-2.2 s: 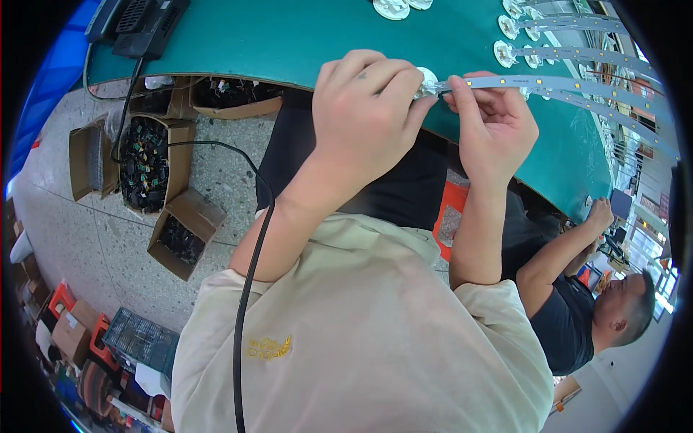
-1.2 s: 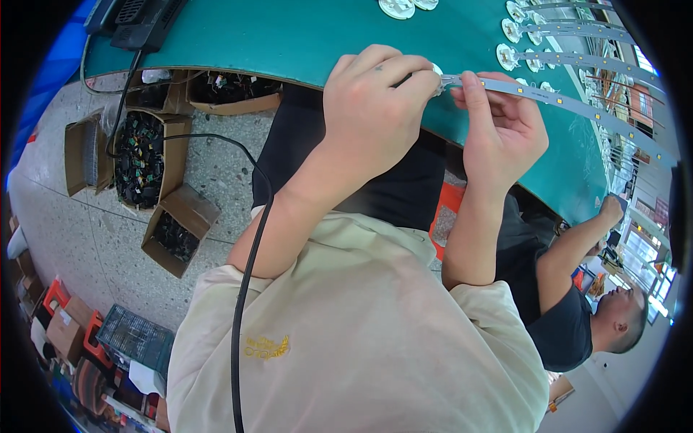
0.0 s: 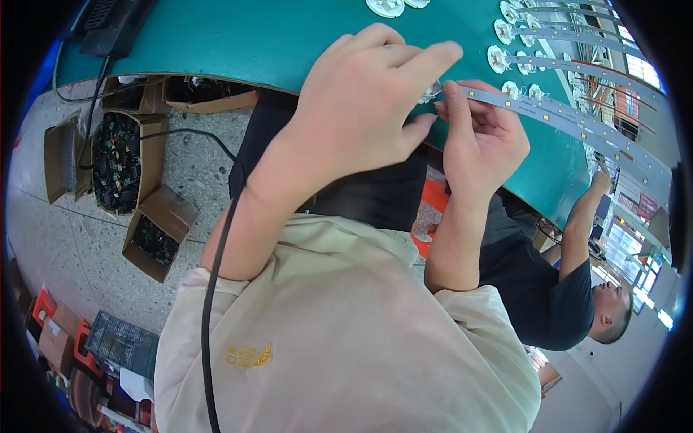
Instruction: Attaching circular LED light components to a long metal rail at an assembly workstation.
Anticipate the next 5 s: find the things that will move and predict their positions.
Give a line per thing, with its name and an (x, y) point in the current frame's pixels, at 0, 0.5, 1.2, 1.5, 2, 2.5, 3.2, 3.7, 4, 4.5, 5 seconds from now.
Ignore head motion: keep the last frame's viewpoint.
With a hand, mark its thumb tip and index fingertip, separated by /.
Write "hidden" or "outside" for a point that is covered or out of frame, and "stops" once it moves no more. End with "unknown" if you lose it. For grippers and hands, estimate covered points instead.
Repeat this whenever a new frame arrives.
LED strip with round white base: (512, 104) (504, 120) (499, 115) (498, 110) (497, 84) (496, 82) (494, 85) (501, 82) (520, 91) (577, 164) (580, 170)
right hand: (446, 86)/(457, 80) (459, 88)/(465, 85) (453, 92)/(459, 90) (454, 87)/(461, 84) (449, 80)/(452, 83) (449, 79)/(449, 81) (447, 80)/(447, 82) (448, 78)/(447, 85) (448, 81)/(449, 77) (528, 164)/(532, 131) (533, 178)/(533, 138)

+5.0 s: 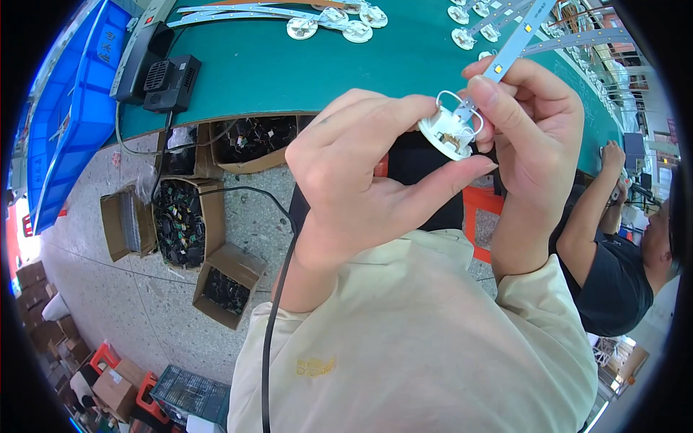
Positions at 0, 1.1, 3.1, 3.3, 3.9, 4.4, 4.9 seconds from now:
LED strip with round white base: (506, 58) (433, 39) (421, 56) (426, 55) (471, 47) (463, 35) (455, 36)
left hand: (458, 162)/(429, 106) (383, 73)/(375, 73) (431, 145)/(382, 87) (433, 146)/(385, 86) (444, 146)/(414, 77) (440, 132)/(403, 61) (437, 138)/(397, 66)
right hand: (473, 84)/(463, 63) (417, 59)/(421, 57) (417, 73)/(404, 68) (416, 81)/(407, 70) (447, 69)/(447, 61) (445, 56)/(447, 51) (433, 62)/(433, 53)

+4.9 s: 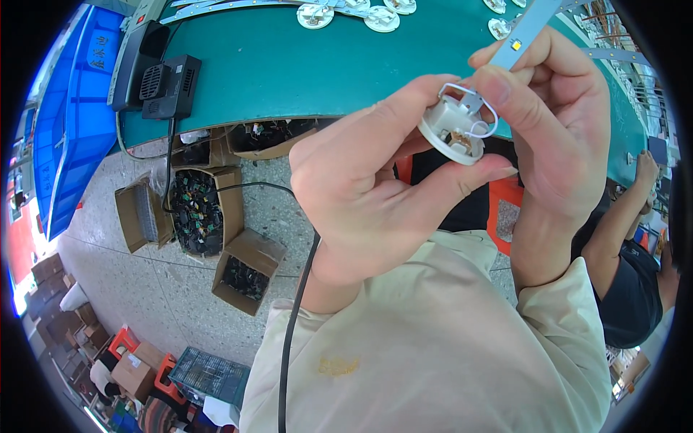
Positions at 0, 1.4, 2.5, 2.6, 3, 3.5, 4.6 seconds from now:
LED strip with round white base: (519, 42) hidden hidden hidden (641, 106) (581, 27) (595, 13)

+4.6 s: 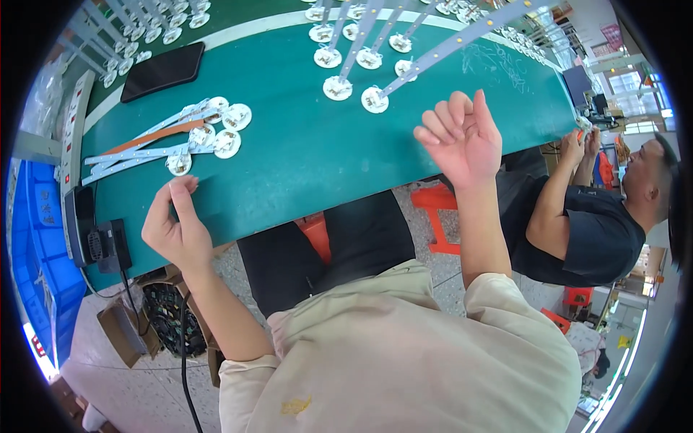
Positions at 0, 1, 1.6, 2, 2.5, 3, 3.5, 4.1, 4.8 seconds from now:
LED strip with round white base: (135, 161) (136, 159) (204, 112) (335, 131) (319, 137) (325, 136) (333, 122) (299, 150) (265, 186)
left hand: (178, 182)/(189, 181) (201, 172)/(201, 178) (279, 186)/(246, 172) (281, 188)/(272, 164) (282, 185)/(266, 170) (279, 185)/(270, 176) (272, 182)/(268, 177) (277, 185)/(263, 166) (272, 184)/(259, 183)
right hand: (478, 91)/(468, 124) (185, 146)/(195, 130) (240, 166)/(239, 156) (303, 166)/(300, 155) (300, 154)/(303, 147) (301, 155)/(305, 149) (295, 157)/(299, 151) (301, 161)/(299, 155) (299, 155)/(303, 153)

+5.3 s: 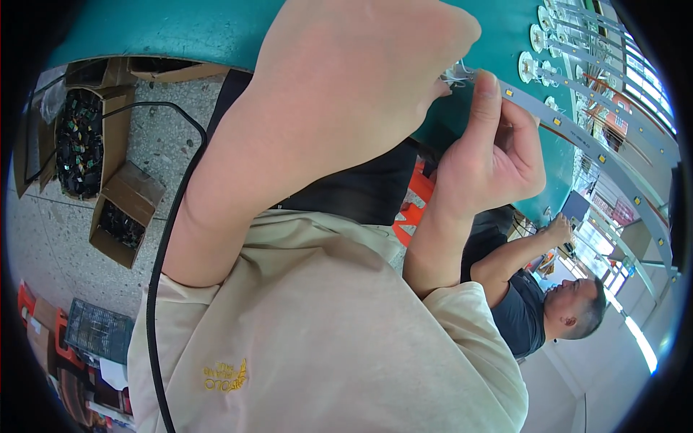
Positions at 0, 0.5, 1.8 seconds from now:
LED strip with round white base: (550, 118) (555, 94) (581, 73)
right hand: (475, 75)/(481, 84) (472, 67)/(481, 74) (466, 53)/(478, 60)

